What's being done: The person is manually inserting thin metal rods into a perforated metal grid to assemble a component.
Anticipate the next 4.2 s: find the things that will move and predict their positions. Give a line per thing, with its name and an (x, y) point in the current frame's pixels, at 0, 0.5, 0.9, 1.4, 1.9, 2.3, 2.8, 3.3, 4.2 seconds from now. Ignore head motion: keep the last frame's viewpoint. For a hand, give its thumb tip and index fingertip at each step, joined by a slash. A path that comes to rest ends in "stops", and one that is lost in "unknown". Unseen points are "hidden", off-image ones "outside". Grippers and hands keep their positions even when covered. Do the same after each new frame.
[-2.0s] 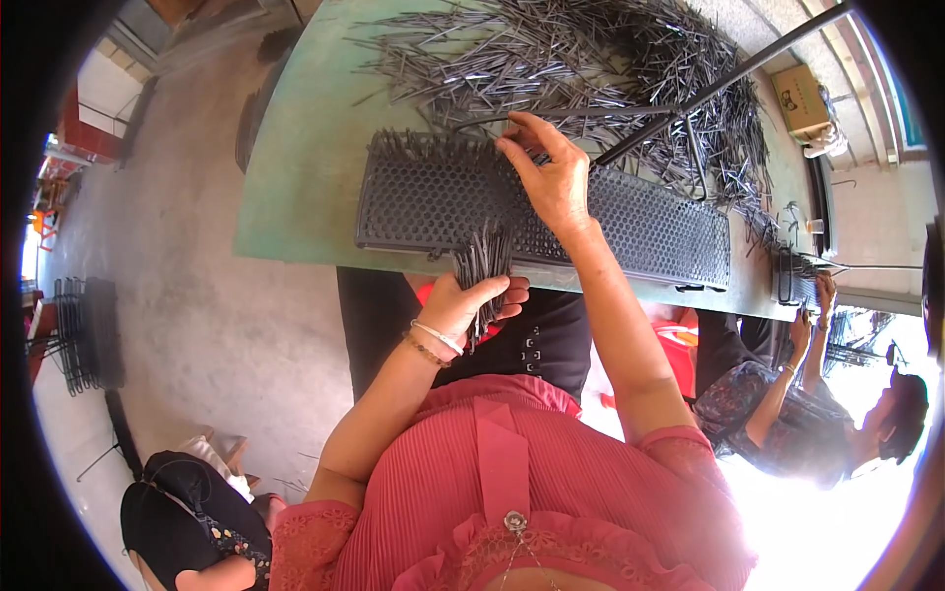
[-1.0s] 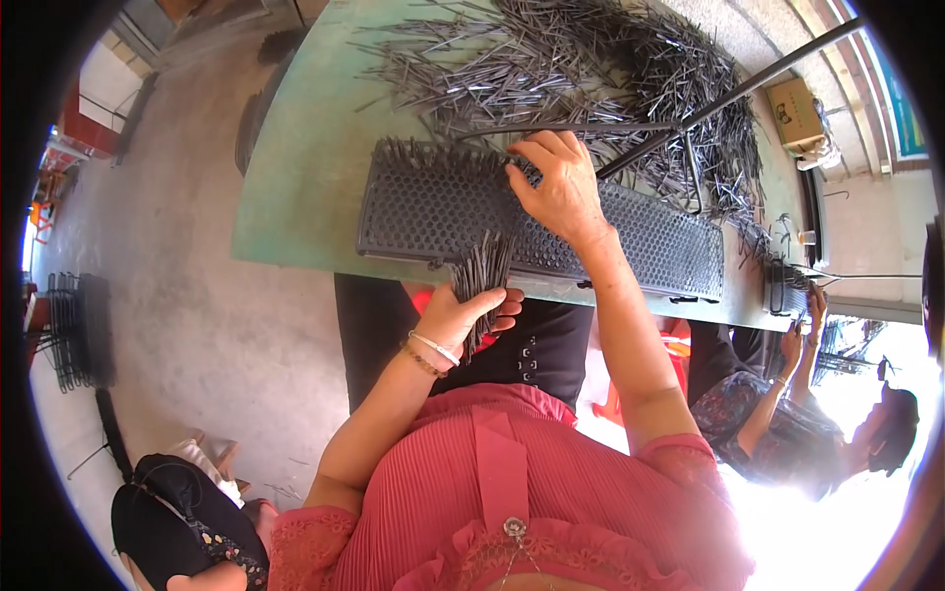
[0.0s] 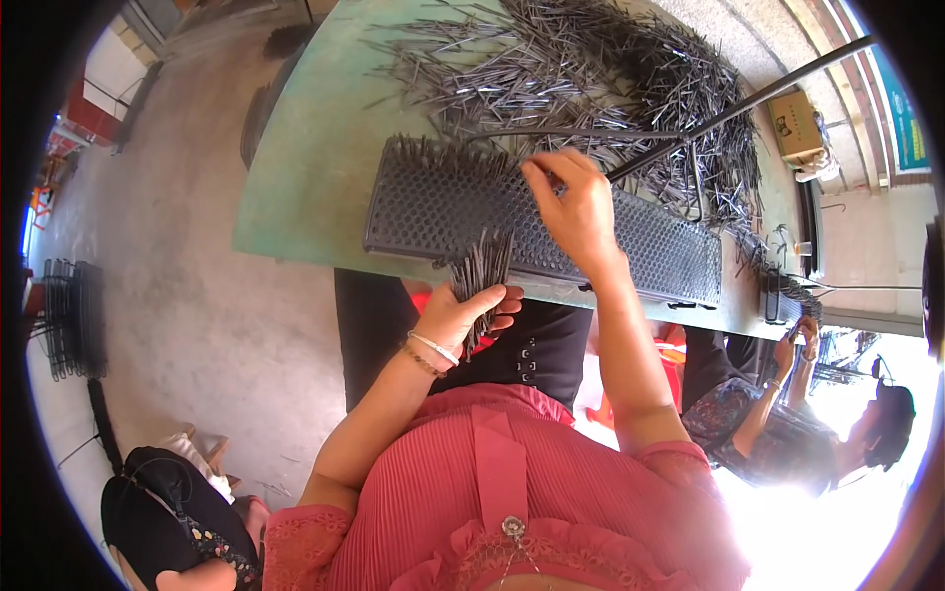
right hand: (526, 178)/(532, 168) (527, 225)/(524, 229) (569, 155)/(573, 145) (568, 158)/(574, 146) (548, 169)/(554, 153) (547, 170)/(552, 156) (549, 170)/(560, 145) (550, 164)/(557, 152) (514, 234)/(509, 237)

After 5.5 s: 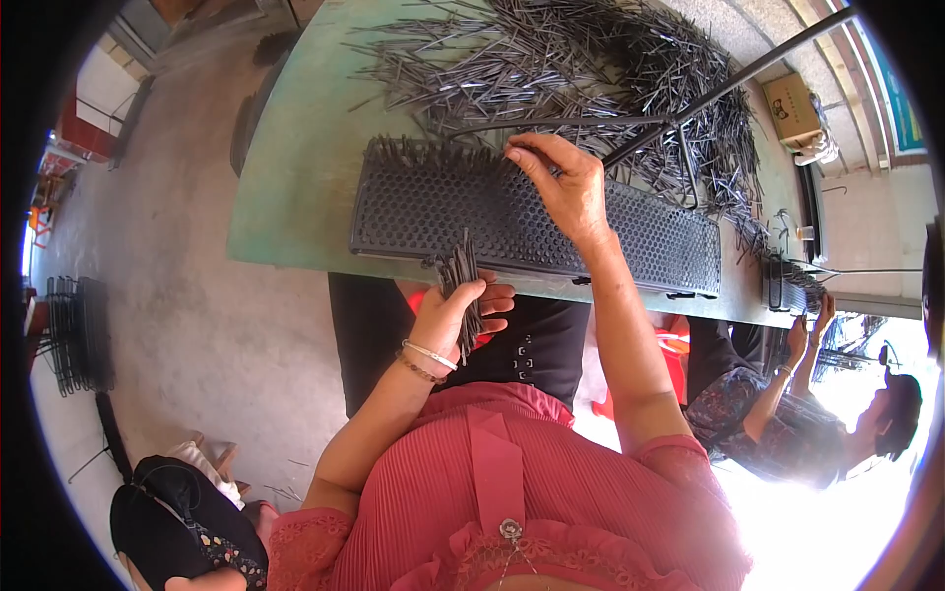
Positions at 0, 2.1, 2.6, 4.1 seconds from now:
bundle of thin dark metal rods: (462, 284) (465, 286) (474, 284) (485, 282)
left hand: (478, 282)/(492, 278) (481, 286)/(491, 282) (489, 285)/(501, 278) (496, 272)/(509, 269)
right hand: (515, 155)/(518, 139) (513, 169)/(517, 159) (515, 163)/(517, 154) (574, 154)/(566, 150)

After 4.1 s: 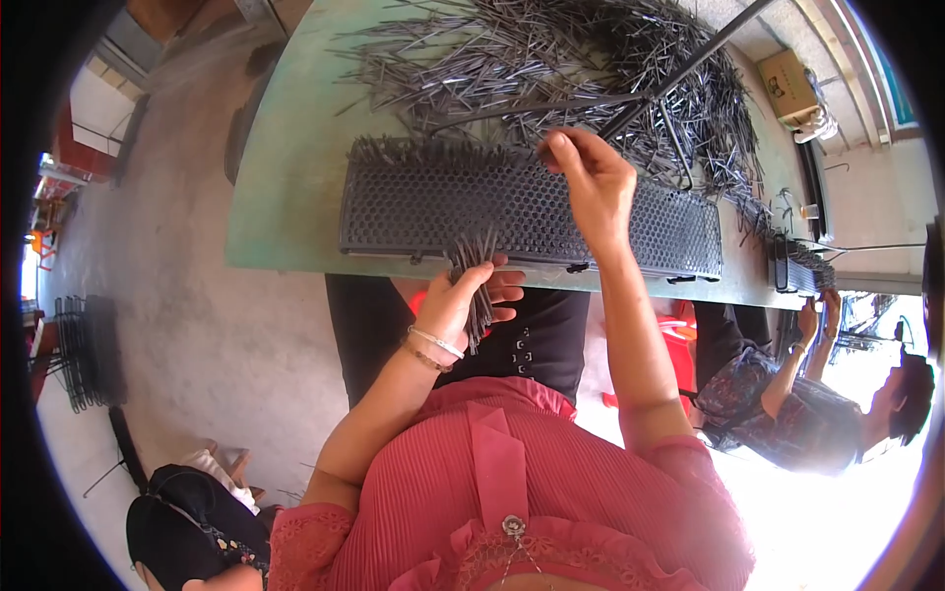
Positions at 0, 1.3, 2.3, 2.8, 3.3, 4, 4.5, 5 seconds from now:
right hand: (552, 140)/(546, 136) (511, 159)/(519, 148) (519, 160)/(525, 147) (526, 183)/(523, 182) (515, 143)/(515, 137) (511, 149)/(514, 139) (497, 160)/(499, 148) (496, 155)/(502, 140)

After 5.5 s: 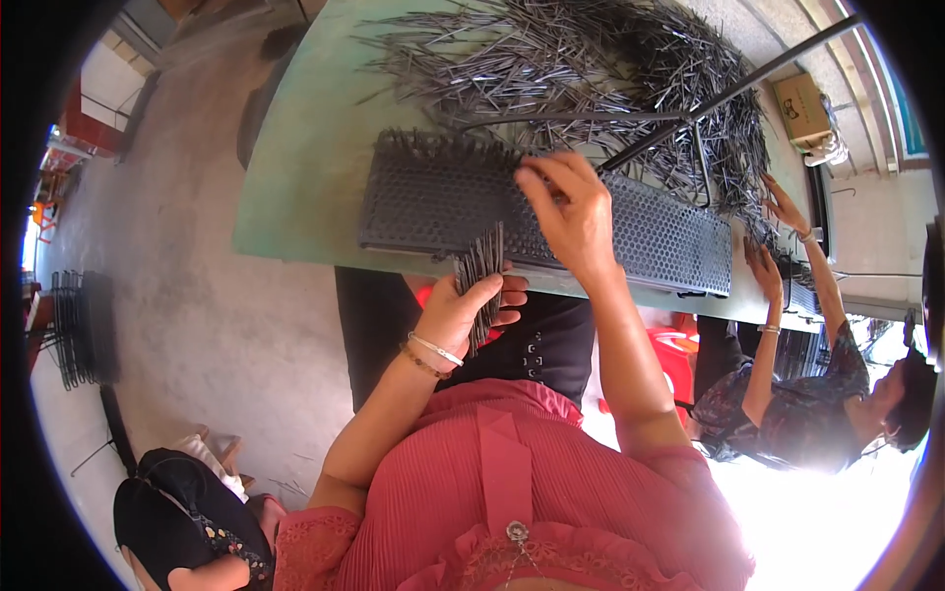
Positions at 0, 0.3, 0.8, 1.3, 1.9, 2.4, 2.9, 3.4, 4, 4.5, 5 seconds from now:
bundle of thin dark metal rods: (481, 281) (465, 282) (402, 282) (407, 279) (417, 272) (414, 277) (417, 287) (418, 286) (419, 280) (421, 288) (413, 289)
left hand: (497, 277)/(509, 269) (481, 269)/(496, 259) (413, 266)/(430, 254) (416, 267)/(435, 254) (430, 259)/(450, 241) (429, 260)/(445, 247) (430, 271)/(448, 256) (431, 272)/(449, 255) (429, 265)/(451, 250) (434, 263)/(456, 250) (430, 266)/(447, 257)
right hand: (521, 182)/(528, 168) (488, 214)/(481, 211) (401, 120)/(404, 108) (385, 146)/(380, 133) (428, 209)/(429, 212) (434, 118)/(443, 106) (416, 128)/(424, 112) (419, 131)/(423, 109) (421, 145)/(426, 130) (439, 203)/(438, 206) (446, 119)/(449, 110)

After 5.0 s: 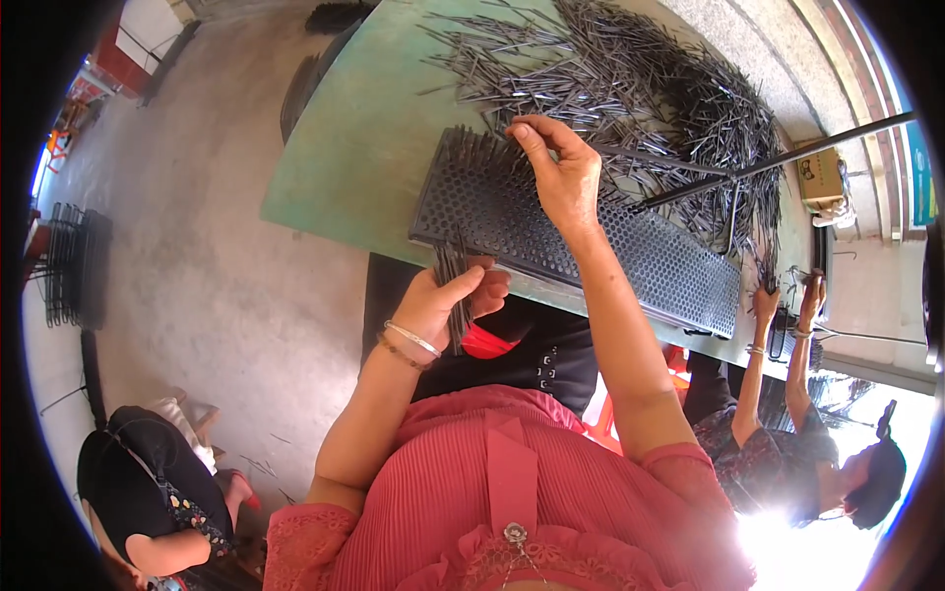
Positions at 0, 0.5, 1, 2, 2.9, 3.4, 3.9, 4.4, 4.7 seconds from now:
bundle of thin dark metal rods: (453, 288) (449, 289) (457, 291) (459, 294) (468, 293) (481, 292) stops
left hand: (477, 269)/(490, 263) (467, 275)/(486, 260) (472, 277)/(492, 262) (474, 280)/(493, 268) (485, 274)/(502, 267) (508, 273)/(528, 273) stops
right hand: (518, 130)/(520, 122) (520, 134)/(516, 122) (532, 140)/(531, 130) (505, 157)/(508, 143) (498, 170)/(507, 160) (536, 179)/(543, 161) (507, 159)/(520, 134) (503, 239)/(499, 244) (563, 164)/(553, 162)

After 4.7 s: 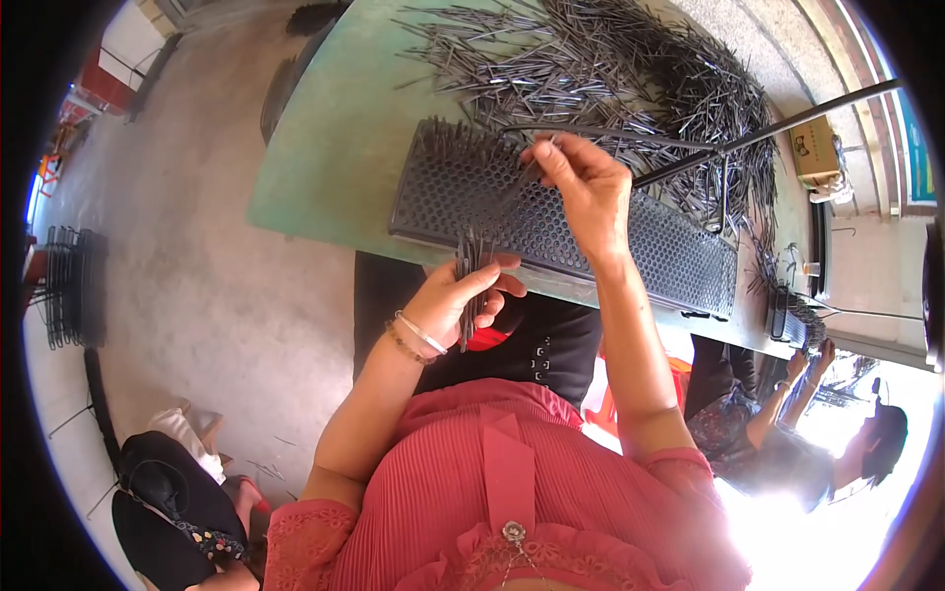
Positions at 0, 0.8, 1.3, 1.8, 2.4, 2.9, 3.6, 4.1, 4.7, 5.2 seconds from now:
bundle of thin dark metal rods: (471, 281) (365, 169) (379, 231) (471, 268) (471, 264) (474, 271) stops
small pinch of thin metal rods: hidden hidden hidden (490, 261) (515, 225) (561, 158) (538, 155) (547, 157) (522, 157) (530, 159)
left hand: (496, 266)/(515, 263) (366, 171)/(363, 161) (384, 216)/(397, 206) (479, 264)/(496, 259) (482, 252)/(499, 247) (487, 265)/(505, 263) (487, 268)/(505, 264) (487, 271)/(506, 266) (485, 271)/(504, 265) (490, 267)/(511, 261)
right hand: (542, 147)/(533, 146) (502, 153)/(504, 130) (513, 151)/(514, 136) (494, 233)/(496, 223) (529, 190)/(528, 180) (561, 139)/(567, 131) (539, 152)/(546, 136) (547, 147)/(558, 134) (530, 162)/(534, 143) (537, 160)/(541, 147)

